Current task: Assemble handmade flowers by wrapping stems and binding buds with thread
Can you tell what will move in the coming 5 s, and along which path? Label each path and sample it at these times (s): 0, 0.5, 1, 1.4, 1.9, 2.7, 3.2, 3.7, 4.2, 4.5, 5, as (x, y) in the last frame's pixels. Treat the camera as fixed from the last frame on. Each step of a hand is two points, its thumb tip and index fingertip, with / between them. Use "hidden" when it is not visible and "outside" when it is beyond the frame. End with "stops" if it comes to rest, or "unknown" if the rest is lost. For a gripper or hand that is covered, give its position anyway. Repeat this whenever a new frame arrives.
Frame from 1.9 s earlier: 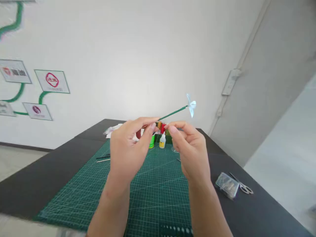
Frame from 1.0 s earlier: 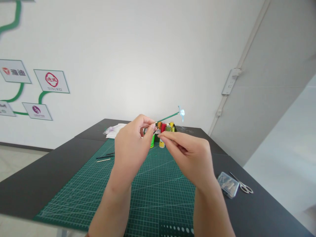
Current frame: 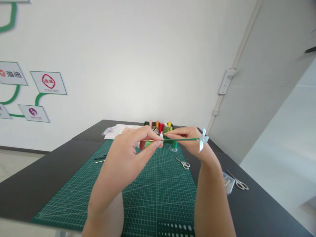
light blue flower with green stem: (185, 140) (179, 114) (180, 112) (169, 104) (175, 158) (190, 132) (160, 98) (162, 98) (182, 110) (175, 107) (176, 145)
green thread strand: hidden hidden hidden (154, 123) (173, 132) (200, 145) (174, 110) (150, 119) hidden hidden hidden
left hand: (158, 140)/(160, 146) (154, 124)/(159, 121) (155, 123)/(161, 120) (149, 119)/(151, 113) (158, 149)/(160, 156) (160, 137)/(164, 137) (138, 117)/(140, 111) (140, 117)/(142, 111) (157, 124)/(162, 118) (156, 121)/(156, 113) (159, 142)/(162, 147)
right hand: (167, 135)/(164, 135) (173, 124)/(174, 136) (169, 121)/(167, 107) (160, 131)/(157, 134) (188, 134)/(186, 132) (165, 137)/(163, 137) (179, 131)/(177, 134) (172, 133)/(171, 134) (167, 122)/(160, 115) (163, 124)/(161, 128) (184, 139)/(182, 139)

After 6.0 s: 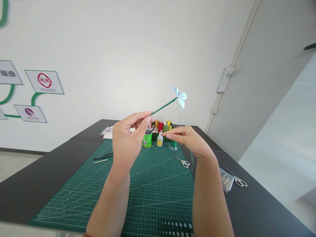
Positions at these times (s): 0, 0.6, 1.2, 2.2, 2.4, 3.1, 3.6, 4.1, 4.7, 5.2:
light blue flower with green stem: (169, 103) (158, 94) (176, 106) (183, 150) (191, 170) (191, 126) (126, 71) (173, 97) (178, 99) (188, 151)
green thread strand: (180, 119) (187, 152) hidden hidden (202, 158) (203, 154) (168, 114) hidden hidden hidden
left hand: (149, 118)/(152, 112) (141, 113)/(143, 108) (154, 119)/(159, 115) (163, 145)/(167, 150) (167, 159)/(171, 166) (160, 134)/(165, 126) (119, 109)/(117, 103) (148, 117)/(147, 111) (157, 119)/(157, 112) (160, 141)/(162, 146)
right hand: (165, 136)/(161, 136) (180, 138)/(181, 140) (170, 117)/(161, 111) (203, 130)/(194, 132) (198, 125)/(190, 125) (169, 138)/(164, 137) (188, 125)/(182, 123) (180, 122)/(174, 117) (166, 128)/(163, 124) (191, 143)/(182, 146)

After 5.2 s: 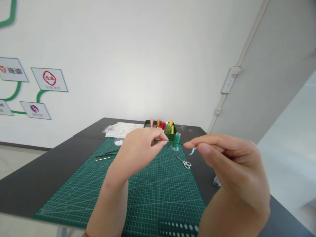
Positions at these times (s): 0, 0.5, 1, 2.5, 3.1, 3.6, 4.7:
light blue flower with green stem: (192, 152) (207, 175) (186, 107) (185, 104) (185, 130) (214, 183) (163, 90)
green thread strand: hidden (183, 143) (195, 127) hidden hidden (194, 141) hidden
left hand: (162, 141)/(165, 145) (175, 161)/(175, 167) (156, 121)/(160, 116) (159, 120)/(164, 115) (164, 132)/(167, 135) (181, 166)/(182, 174) (139, 114)/(141, 107)
right hand: (196, 144)/(186, 146) (188, 126)/(181, 126) (182, 134)/(176, 137) (168, 124)/(162, 121) (193, 140)/(187, 141) (203, 126)/(198, 123) (180, 127)/(178, 130)

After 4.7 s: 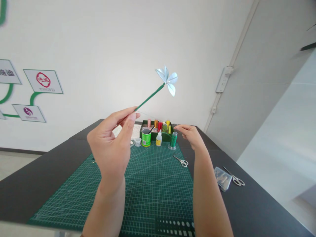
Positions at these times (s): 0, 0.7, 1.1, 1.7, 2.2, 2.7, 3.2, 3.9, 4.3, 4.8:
light blue flower with green stem: (156, 92) (183, 112) (191, 112) (192, 110) (194, 108) (192, 111) (178, 104) (195, 158) (210, 178) (195, 138)
green thread strand: hidden hidden (173, 164) (173, 167) (174, 166) (174, 166) hidden hidden hidden (207, 149)
left hand: (134, 115)/(136, 108) (156, 124)/(161, 119) (165, 125)/(168, 123) (163, 128)/(166, 128) (162, 128)/(163, 132) (163, 125)/(166, 144) (157, 122)/(158, 139) (171, 151)/(165, 165) (178, 164)/(176, 175) (166, 141)/(168, 145)
right hand: (176, 127)/(174, 130) (163, 132)/(159, 113) (170, 122)/(166, 121) (173, 123)/(169, 126) (172, 123)/(172, 129) (169, 126)/(169, 132) (165, 129)/(161, 131) (210, 147)/(212, 141) (184, 127)/(180, 126) (170, 141)/(168, 144)

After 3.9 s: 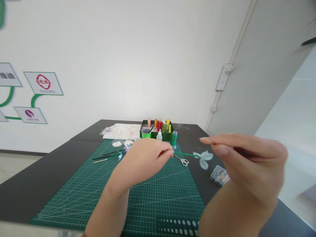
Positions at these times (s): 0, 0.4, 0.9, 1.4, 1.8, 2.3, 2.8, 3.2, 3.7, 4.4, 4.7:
light blue flower with green stem: (194, 156) (208, 176) (192, 137) (193, 124) (155, 88) (185, 108) (180, 102) (179, 116) (202, 176) (185, 113) (171, 94)
green thread strand: hidden hidden (205, 147) (209, 148) (177, 110) (167, 140) (158, 174) (175, 156) (194, 138) (192, 139) (164, 107)
left hand: (170, 150)/(164, 164) (177, 162)/(175, 173) (164, 140)/(166, 144) (162, 132)/(168, 130) (132, 117)/(136, 109) (159, 124)/(165, 122) (157, 123)/(159, 115) (154, 127)/(157, 130) (176, 164)/(172, 172) (157, 126)/(163, 122) (145, 118)/(150, 115)
right hand: (208, 145)/(208, 139) (182, 126)/(178, 125) (169, 140)/(167, 143) (172, 154)/(167, 155) (181, 129)/(177, 132) (172, 123)/(161, 113) (163, 124)/(158, 127) (177, 138)/(172, 140) (204, 123)/(201, 122) (170, 140)/(167, 142) (192, 127)/(186, 133)

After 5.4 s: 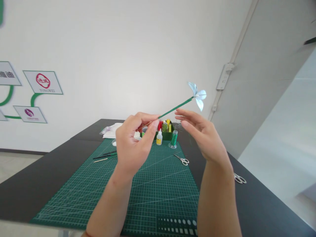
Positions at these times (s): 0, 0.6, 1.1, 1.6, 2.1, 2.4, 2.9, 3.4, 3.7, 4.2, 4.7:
light blue flower with green stem: (183, 104) (179, 99) (182, 131) (209, 174) (193, 121) (185, 107) (173, 103) (187, 112) (177, 105) (181, 142) (190, 167)
green thread strand: (163, 128) (160, 165) (201, 170) (191, 139) (193, 142) (190, 148) (188, 138) hidden hidden hidden (208, 154)
left hand: (155, 121)/(159, 120) (153, 120)/(157, 117) (160, 134)/(160, 138) (178, 161)/(176, 170) (169, 129)/(175, 123) (160, 121)/(165, 118) (152, 118)/(157, 115) (165, 123)/(170, 122) (157, 119)/(158, 118) (161, 141)/(162, 147) (167, 158)/(166, 166)
right hand: (180, 122)/(176, 111) (163, 129)/(158, 135) (195, 152)/(192, 151) (197, 123)/(194, 121) (171, 140)/(169, 142) (184, 133)/(179, 136) (184, 122)/(181, 129) (175, 117)/(167, 110) (166, 127)/(163, 134) (204, 142)/(197, 146) (209, 123)/(201, 116)

